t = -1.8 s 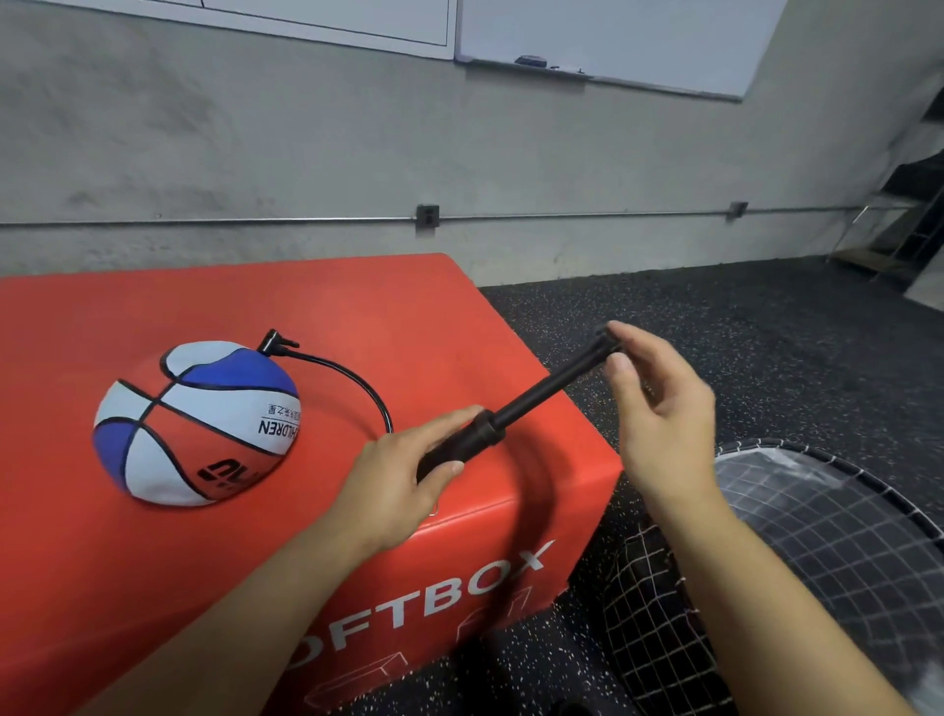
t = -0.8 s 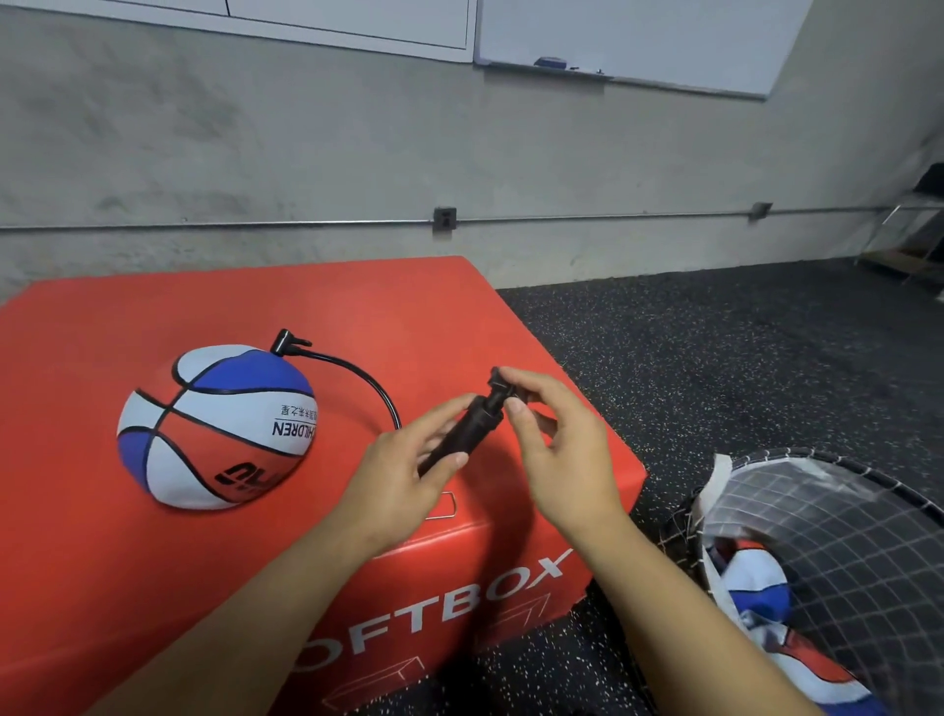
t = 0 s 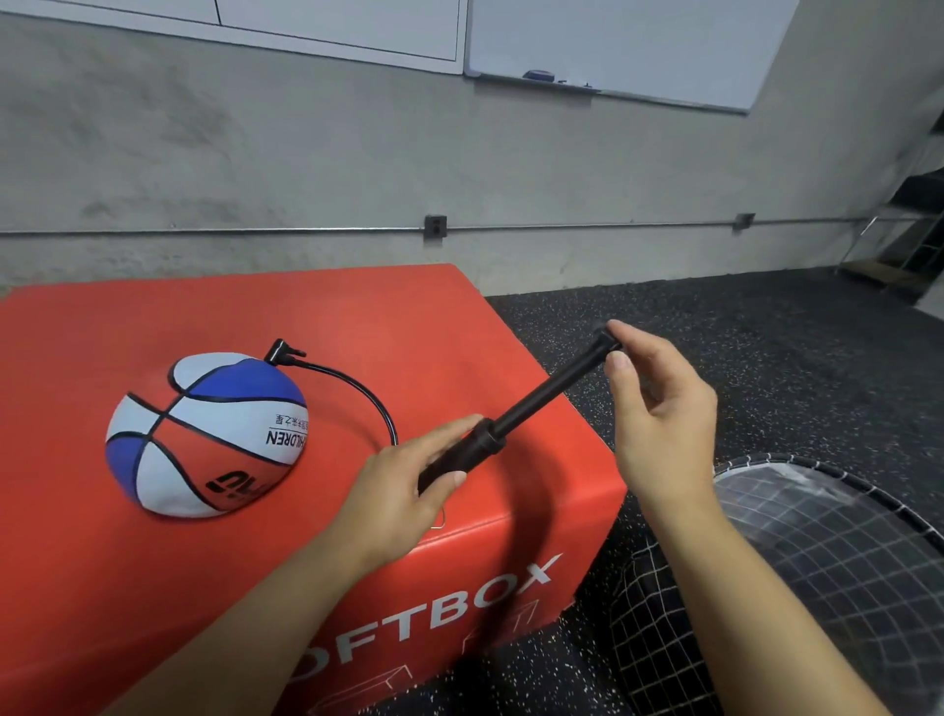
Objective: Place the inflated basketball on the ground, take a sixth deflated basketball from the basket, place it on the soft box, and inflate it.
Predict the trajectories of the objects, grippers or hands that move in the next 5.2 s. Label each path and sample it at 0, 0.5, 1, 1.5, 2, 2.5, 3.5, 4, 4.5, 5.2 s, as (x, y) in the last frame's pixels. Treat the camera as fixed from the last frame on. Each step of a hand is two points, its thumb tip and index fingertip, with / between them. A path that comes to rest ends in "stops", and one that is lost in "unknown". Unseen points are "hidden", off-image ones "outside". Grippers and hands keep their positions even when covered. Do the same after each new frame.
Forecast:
black hand pump with hose: (478, 444) (458, 443) (479, 444) (480, 443) (454, 440) (485, 445) (461, 445) (487, 447) (476, 444) (472, 448)
left hand: (457, 475)/(481, 414) (451, 466)/(467, 403) (459, 473)/(481, 410) (463, 474)/(483, 412) (447, 464)/(461, 403) (465, 476)/(489, 416) (454, 469)/(470, 406) (466, 477)/(491, 419) (459, 474)/(483, 415) (459, 472)/(483, 410)
right hand: (619, 356)/(609, 326) (511, 407)/(501, 380) (575, 386)/(566, 357) (594, 375)/(586, 348) (500, 407)/(490, 381) (629, 361)/(622, 332) (508, 417)/(500, 389) (626, 371)/(622, 342) (574, 386)/(565, 358) (532, 413)/(524, 385)

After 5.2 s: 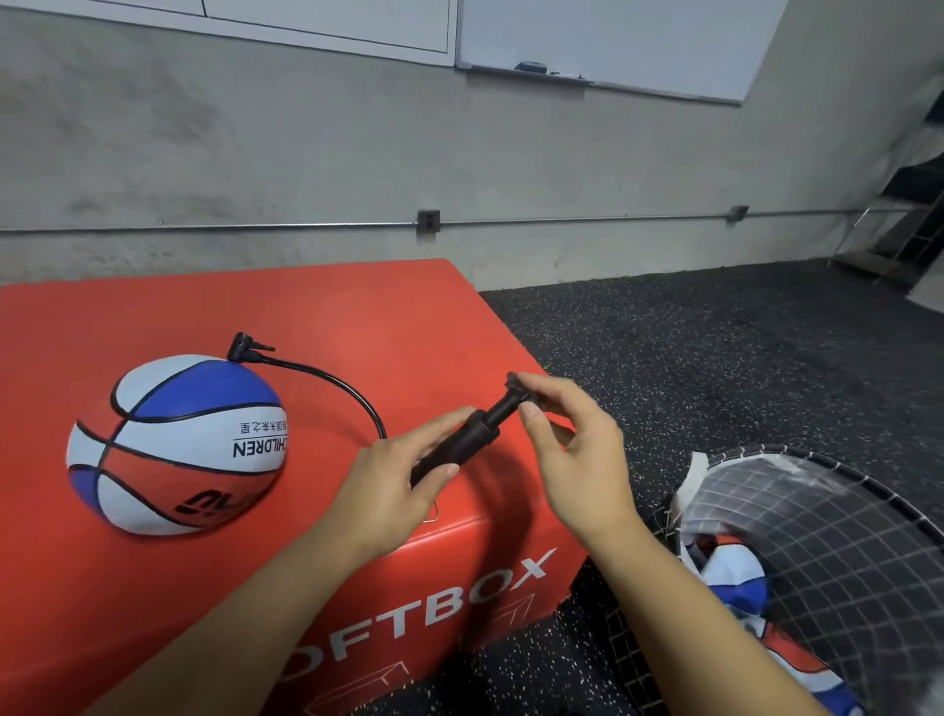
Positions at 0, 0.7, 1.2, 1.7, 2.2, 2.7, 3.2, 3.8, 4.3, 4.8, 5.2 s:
black hand pump with hose: (463, 443) (467, 438) (440, 437) (477, 443) (459, 439) (444, 440) (477, 443) (449, 435) (461, 442) (477, 442) (458, 440)
left hand: (450, 467)/(474, 405) (449, 470)/(473, 408) (435, 460)/(453, 398) (456, 472)/(479, 411) (443, 469)/(465, 407) (436, 463)/(453, 401) (455, 472)/(479, 413) (434, 466)/(454, 397) (447, 468)/(472, 404) (454, 473)/(481, 410) (447, 468)/(471, 406)
right hand: (523, 407)/(515, 379) (583, 367)/(575, 339) (487, 403)/(477, 377) (607, 369)/(603, 339) (572, 361)/(562, 336) (489, 405)/(478, 380) (622, 362)/(619, 333) (515, 379)/(506, 358) (527, 403)/(518, 380) (620, 361)/(616, 337) (524, 396)/(514, 376)

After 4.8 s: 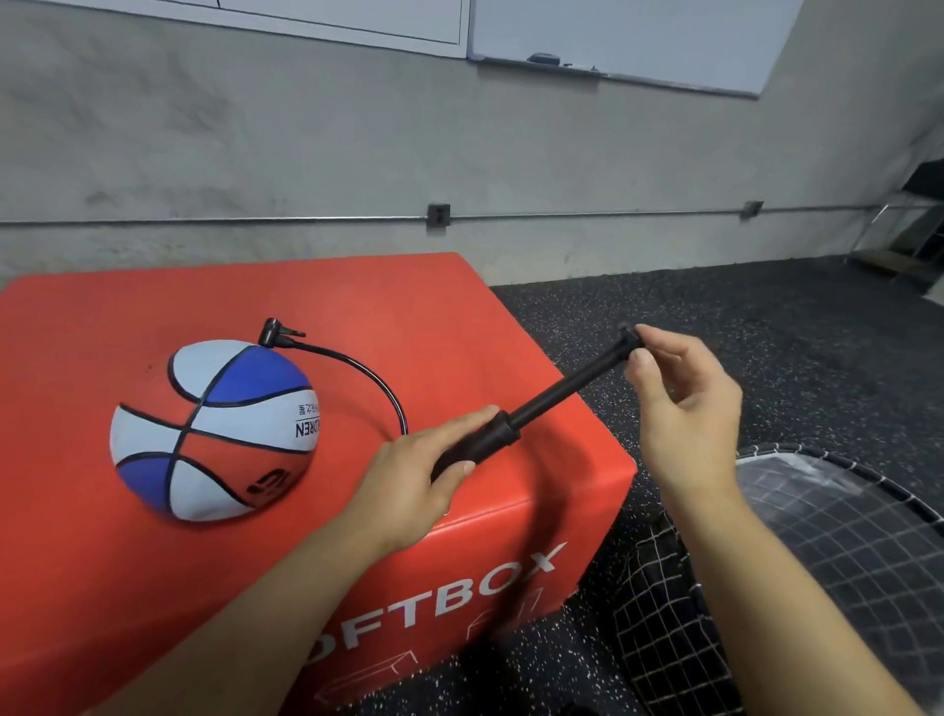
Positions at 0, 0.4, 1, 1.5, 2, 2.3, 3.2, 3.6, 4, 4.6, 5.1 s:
black hand pump with hose: (491, 435) (472, 434) (498, 439) (479, 436) (463, 432) (428, 448) (401, 428) (401, 437) (414, 435) (418, 434) (457, 428)
round red, white and blue basketball: (214, 430) (214, 430) (214, 430) (214, 430) (214, 430) (214, 430) (216, 409) (223, 441) (218, 416) (209, 414) (198, 410)
left hand: (467, 466)/(495, 404) (461, 462)/(486, 399) (475, 466)/(504, 408) (459, 464)/(485, 402) (449, 460)/(468, 393) (339, 445)/(343, 375) (225, 496)/(153, 372) (181, 447)/(118, 341) (209, 457)/(141, 354) (211, 435)/(121, 312) (445, 451)/(456, 377)
right hand: (637, 357)/(634, 332) (539, 390)/(529, 371) (639, 370)/(641, 346) (572, 380)/(563, 360) (513, 400)/(503, 382) (480, 389)/(463, 370) (447, 372)/(430, 352) (446, 376)/(427, 355) (452, 377)/(433, 357) (456, 372)/(437, 352) (500, 389)/(493, 366)

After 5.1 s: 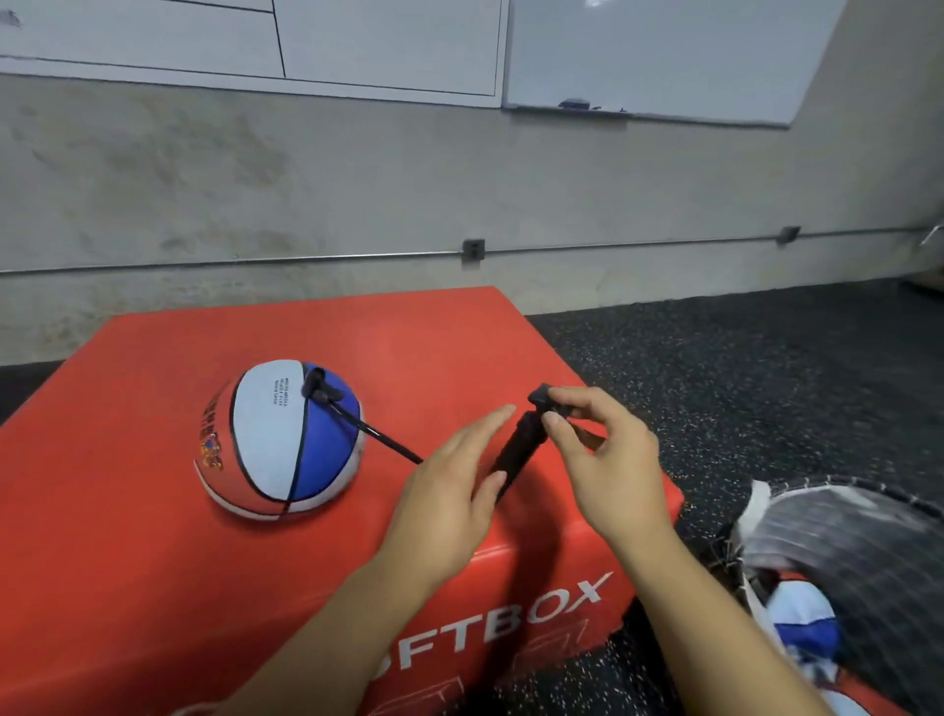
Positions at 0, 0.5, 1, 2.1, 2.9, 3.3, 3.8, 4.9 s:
black hand pump with hose: (513, 455) (538, 448) (546, 451) (556, 453) (511, 440) (470, 435) (447, 448) (437, 467)
round red, white and blue basketball: (279, 440) (279, 440) (279, 440) (279, 440) (279, 440) (279, 440) (295, 427) (288, 469)
left hand: (501, 476)/(512, 407) (530, 462)/(549, 411) (528, 468)/(551, 418) (534, 471)/(564, 420) (501, 455)/(510, 397) (460, 435)/(462, 380) (306, 420)/(251, 351) (289, 506)/(246, 403)
right hand: (552, 419)/(546, 398) (600, 406)/(599, 386) (660, 377)/(655, 356) (691, 380)/(688, 359) (541, 435)/(551, 381) (479, 440)/(480, 398) (455, 444)/(453, 426) (303, 448)/(303, 442)

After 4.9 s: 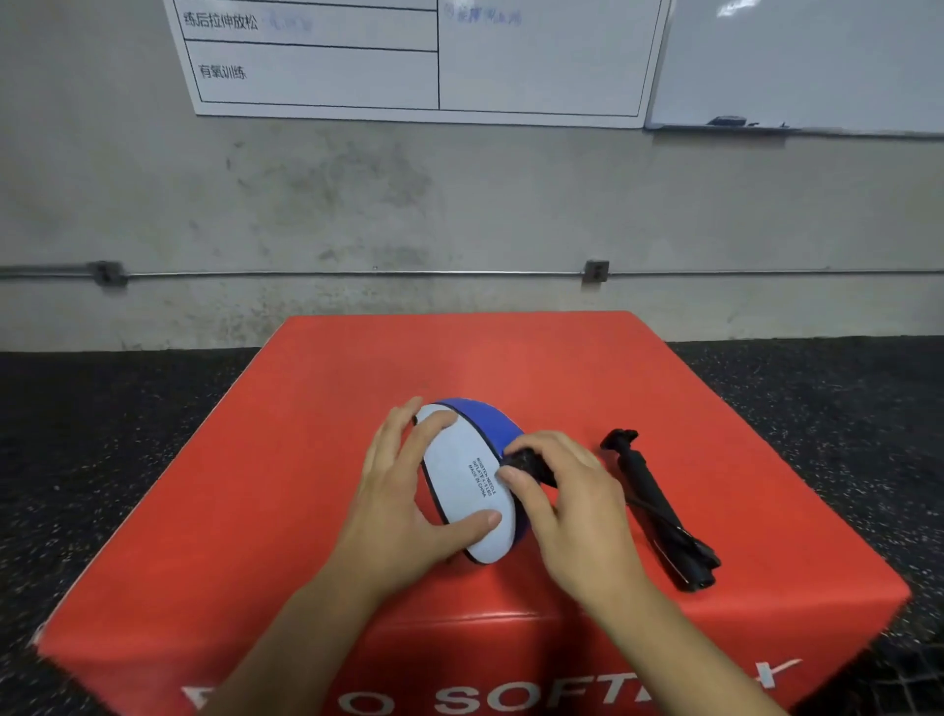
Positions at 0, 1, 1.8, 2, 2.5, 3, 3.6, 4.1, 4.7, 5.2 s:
black hand pump with hose: (653, 511) (625, 520) stops
round red, white and blue basketball: (459, 480) (357, 483) (328, 508) (226, 556) hidden hidden hidden hidden hidden hidden
left hand: (494, 523)/(455, 415) (359, 510)/(314, 422) (297, 527)/(263, 432) (193, 593)/(127, 463) unknown
right hand: (507, 468)/(507, 461) (485, 456)/(481, 438) (331, 506)/(362, 425) (220, 546)/(268, 439) unknown

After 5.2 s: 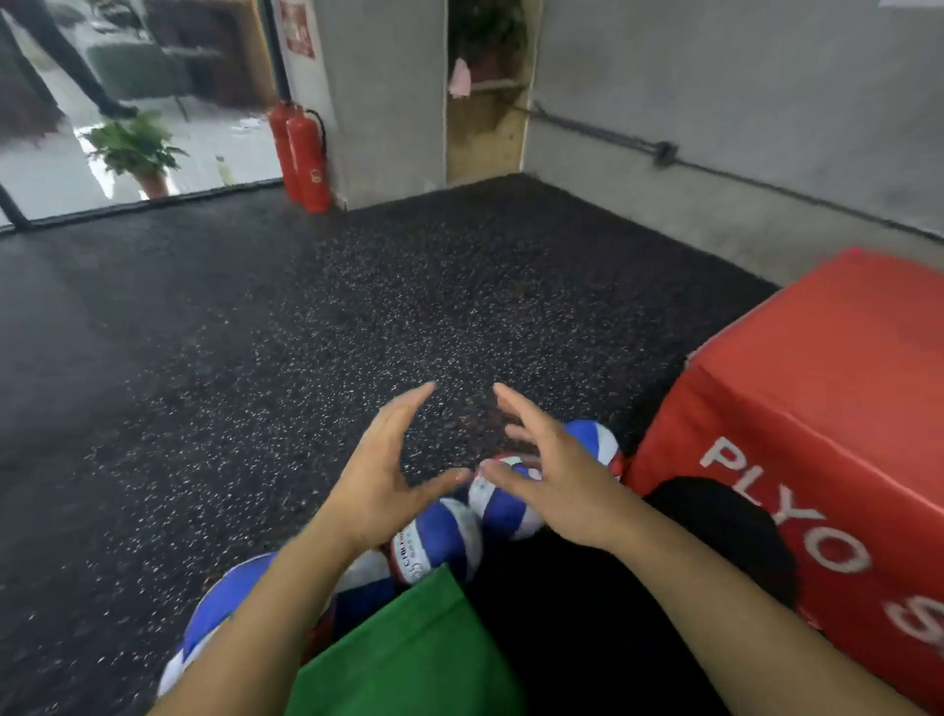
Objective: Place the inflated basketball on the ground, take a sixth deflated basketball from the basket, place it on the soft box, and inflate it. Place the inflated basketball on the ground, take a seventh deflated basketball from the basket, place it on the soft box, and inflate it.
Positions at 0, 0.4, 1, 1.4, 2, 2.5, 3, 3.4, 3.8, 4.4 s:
left hand: (463, 475)/(429, 386) outside unknown
right hand: (478, 465)/(490, 383) outside unknown

